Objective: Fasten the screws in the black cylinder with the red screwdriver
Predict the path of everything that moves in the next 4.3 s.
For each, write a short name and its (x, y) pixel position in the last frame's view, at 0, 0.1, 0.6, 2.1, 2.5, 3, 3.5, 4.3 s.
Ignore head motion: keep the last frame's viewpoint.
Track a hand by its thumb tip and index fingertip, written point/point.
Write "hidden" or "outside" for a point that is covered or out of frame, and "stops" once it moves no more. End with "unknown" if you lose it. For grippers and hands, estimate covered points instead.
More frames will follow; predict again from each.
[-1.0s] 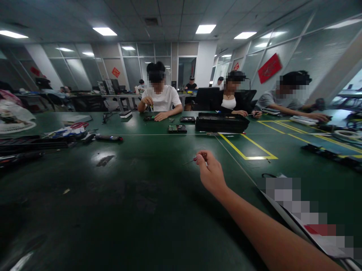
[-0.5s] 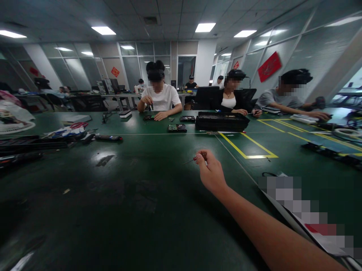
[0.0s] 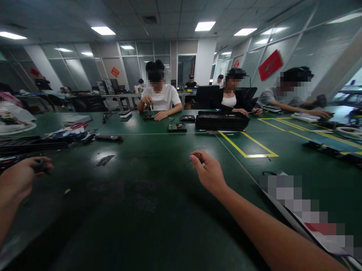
small red screwdriver: (200, 162) (200, 162) (192, 165) (185, 166) (186, 168) stops
black cylinder with silver rim: (39, 165) (63, 157) (157, 160) (169, 170) stops
left hand: (51, 162)/(56, 160) (67, 157)/(73, 154) (157, 160)/(163, 161) (173, 175)/(175, 167) (174, 176)/(176, 169) (174, 176)/(176, 168) stops
right hand: (192, 156)/(190, 156) (191, 157)/(189, 157) (193, 156)/(191, 160) (189, 167)/(185, 165) (188, 162)/(186, 168) (189, 165)/(184, 159) stops

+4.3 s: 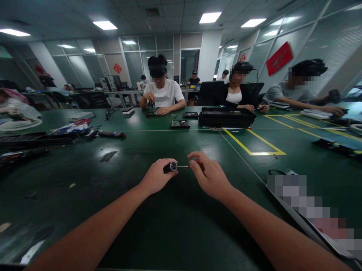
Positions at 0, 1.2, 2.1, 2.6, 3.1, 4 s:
small red screwdriver: (188, 166) (189, 163) (192, 161) (198, 158) (192, 162) (201, 155)
black cylinder with silver rim: (171, 167) (171, 166) (175, 170) (174, 168) (175, 171) (168, 159)
left hand: (176, 171)/(177, 163) (176, 171)/(177, 163) (180, 175)/(181, 164) (180, 174)/(180, 162) (181, 176)/(182, 164) (176, 162)/(175, 157)
right hand: (191, 163)/(187, 158) (193, 159)/(191, 157) (196, 155)/(193, 158) (200, 153)/(198, 156) (195, 156)/(193, 160) (203, 150)/(201, 152)

